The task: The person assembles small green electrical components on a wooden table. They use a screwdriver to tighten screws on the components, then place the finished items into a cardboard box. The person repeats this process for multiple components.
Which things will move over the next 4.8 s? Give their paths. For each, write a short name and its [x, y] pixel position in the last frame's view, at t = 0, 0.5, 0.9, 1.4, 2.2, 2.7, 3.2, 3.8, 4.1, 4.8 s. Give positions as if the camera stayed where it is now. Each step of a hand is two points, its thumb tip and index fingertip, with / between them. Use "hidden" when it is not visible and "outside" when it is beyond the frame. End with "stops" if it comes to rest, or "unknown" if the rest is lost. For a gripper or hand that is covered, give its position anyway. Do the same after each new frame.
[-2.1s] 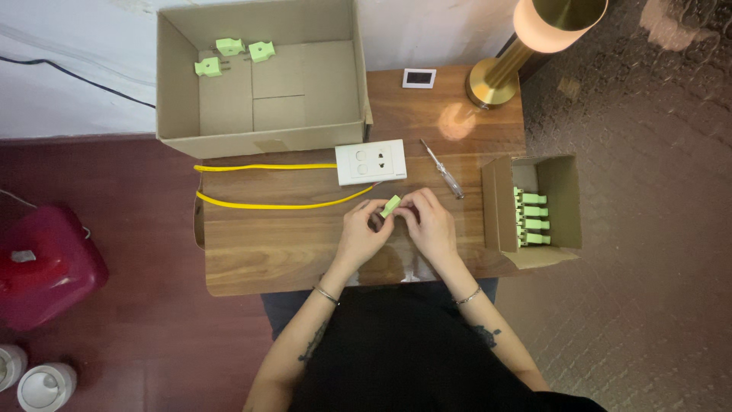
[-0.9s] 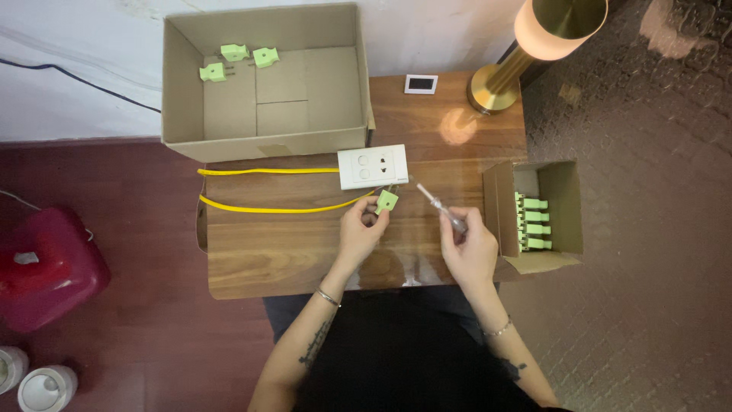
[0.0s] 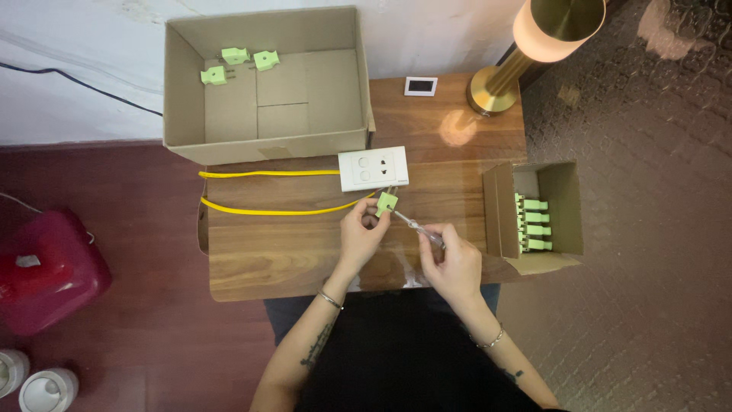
right hand: [423, 240]/[428, 234] [421, 236]/[424, 224] [422, 237]/[423, 216] [418, 233]/[424, 215] [419, 238]/[421, 213] [413, 231]/[418, 218] [419, 234]/[416, 216] [420, 236]/[420, 216] [422, 230]/[422, 221] [421, 234]/[424, 231]

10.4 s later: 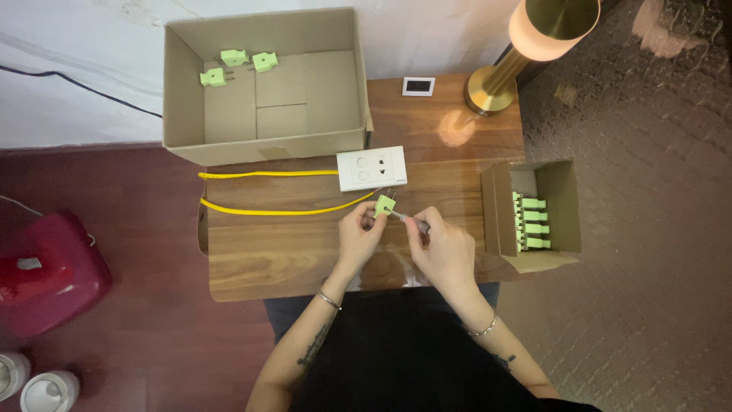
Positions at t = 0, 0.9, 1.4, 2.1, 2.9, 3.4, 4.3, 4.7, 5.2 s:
light green electrical plug: [384, 206] [390, 208] [390, 209] [391, 209] [390, 210] [390, 210] [386, 203] [388, 205] [429, 208]
clear-handled screwdriver: [409, 220] [414, 225] [415, 225] [415, 225] [411, 226] [410, 225] [438, 190] [430, 183] [426, 179]
left hand: [383, 215]/[383, 206] [386, 218]/[386, 207] [386, 219]/[386, 207] [388, 219]/[388, 208] [386, 220]/[386, 211] [385, 220]/[387, 209] [383, 213]/[383, 203] [385, 213]/[383, 205] [428, 214]/[427, 202]
right hand: [408, 225]/[417, 226] [414, 234]/[416, 229] [418, 232]/[419, 228] [416, 235]/[416, 230] [410, 233]/[413, 230] [406, 226]/[416, 228] [440, 201]/[447, 197] [431, 200]/[440, 195] [438, 195]/[446, 186]

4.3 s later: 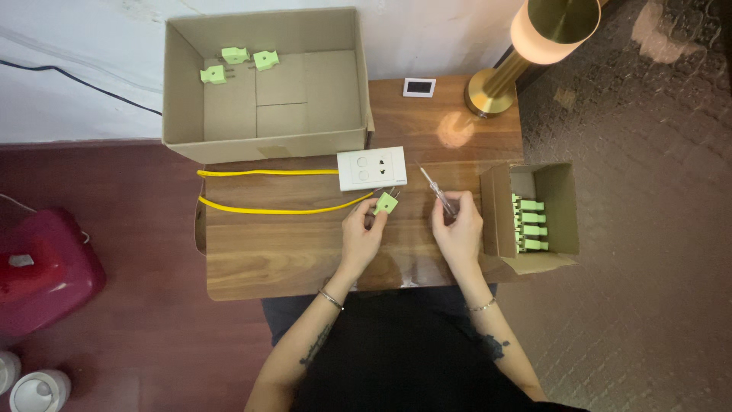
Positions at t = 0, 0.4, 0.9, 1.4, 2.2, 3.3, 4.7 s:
light green electrical plug: [385, 204] [388, 205] [429, 209] hidden hidden [529, 193] [529, 193]
clear-handled screwdriver: [437, 191] [429, 184] stops
light green electrical plug: [213, 74] [213, 74] [213, 74] [213, 74] [213, 74] hidden [392, 210]
left hand: [382, 213]/[382, 203] [384, 214]/[383, 205] [428, 215]/[426, 203] [568, 190]/[556, 194] [527, 194]/[532, 193] [231, 70]/[231, 64] [392, 227]/[391, 203]
right hand: [439, 202]/[446, 198] [430, 201]/[439, 196] [437, 196]/[445, 187] [445, 192]/[448, 188] [453, 193]/[452, 190] [452, 194]/[448, 191] [442, 199]/[440, 193]

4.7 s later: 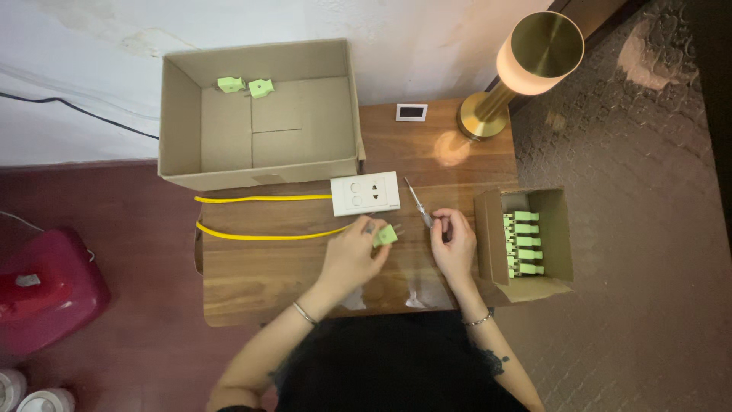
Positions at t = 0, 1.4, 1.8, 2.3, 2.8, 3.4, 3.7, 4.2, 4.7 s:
clear-handled screwdriver: [420, 206] [421, 207] [421, 208] [423, 210] [440, 228] [413, 229] [412, 230] [404, 231] [402, 237]
left hand: [387, 251]/[385, 228] [402, 247]/[393, 235] stops
right hand: [437, 222]/[435, 216] [423, 223]/[433, 216] [423, 224]/[433, 219] [425, 223]/[433, 218] [427, 228]/[436, 222] [397, 232]/[410, 230] [395, 231]/[408, 230] [391, 233]/[397, 229] [403, 242]/[389, 226]

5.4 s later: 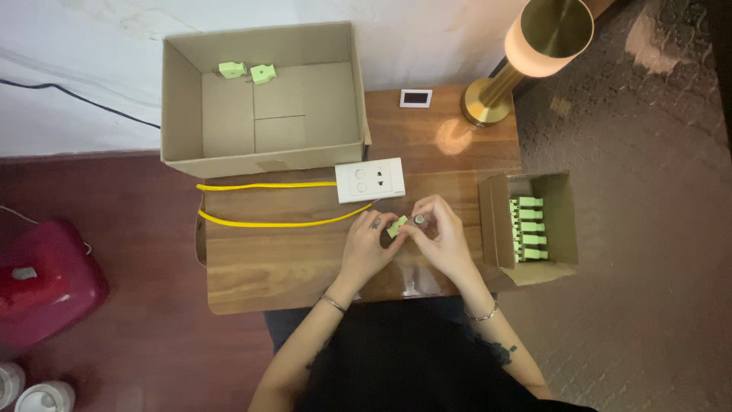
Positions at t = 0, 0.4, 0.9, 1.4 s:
right hand: [399, 227]/[416, 219] [398, 230]/[409, 222] [402, 232]/[403, 208] [410, 226]/[399, 204]

